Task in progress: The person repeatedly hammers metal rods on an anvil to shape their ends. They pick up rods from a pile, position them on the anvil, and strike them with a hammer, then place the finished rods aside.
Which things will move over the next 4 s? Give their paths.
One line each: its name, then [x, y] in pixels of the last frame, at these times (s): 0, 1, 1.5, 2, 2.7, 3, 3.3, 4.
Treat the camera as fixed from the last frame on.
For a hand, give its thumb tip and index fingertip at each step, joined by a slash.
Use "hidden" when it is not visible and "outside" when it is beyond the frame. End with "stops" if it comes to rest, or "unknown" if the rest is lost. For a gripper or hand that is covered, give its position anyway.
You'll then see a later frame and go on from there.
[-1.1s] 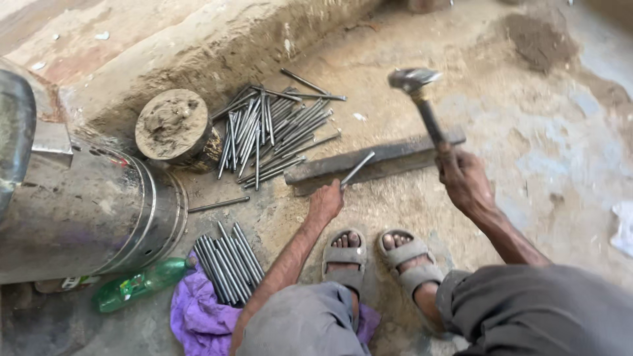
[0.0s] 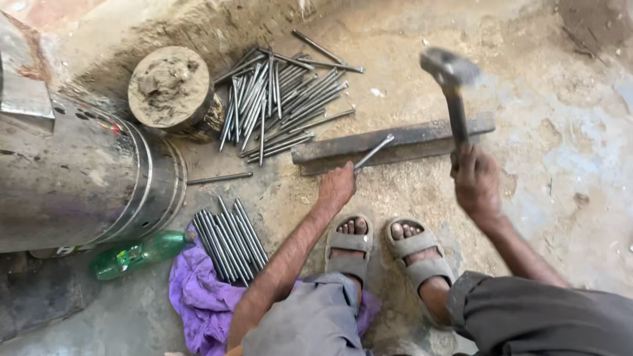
hammer with dark handle: [455, 102] [494, 92] [449, 111] [435, 150] [433, 151] [431, 157] [418, 152] [437, 130]
left hand: [350, 178]/[347, 177] [347, 175]/[349, 167] [352, 177]/[353, 163] [363, 179]/[357, 179] [359, 174]/[360, 181] [356, 174]/[354, 181] [356, 174]/[352, 172] [354, 177]/[343, 170]
right hand: [451, 159]/[457, 155] [494, 148]/[473, 168] [451, 154]/[442, 163] [450, 169]/[453, 191] [448, 177]/[445, 196] [434, 172]/[430, 189] [433, 175]/[431, 193] [449, 164]/[443, 188]

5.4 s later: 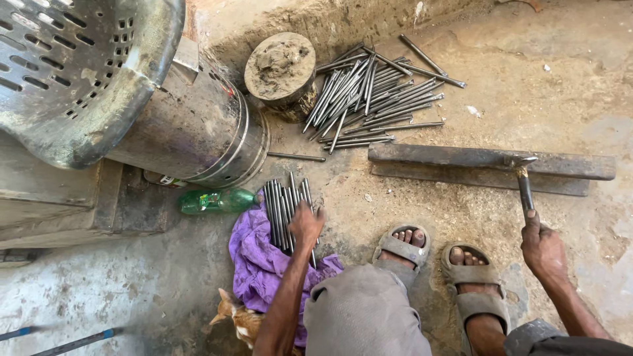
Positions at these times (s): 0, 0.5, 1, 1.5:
plain steel rod: hidden [310, 203] [314, 204] [388, 168]
left hand: [323, 209]/[307, 205] [315, 227]/[309, 221] [323, 223]/[314, 229] [373, 203]/[379, 206]

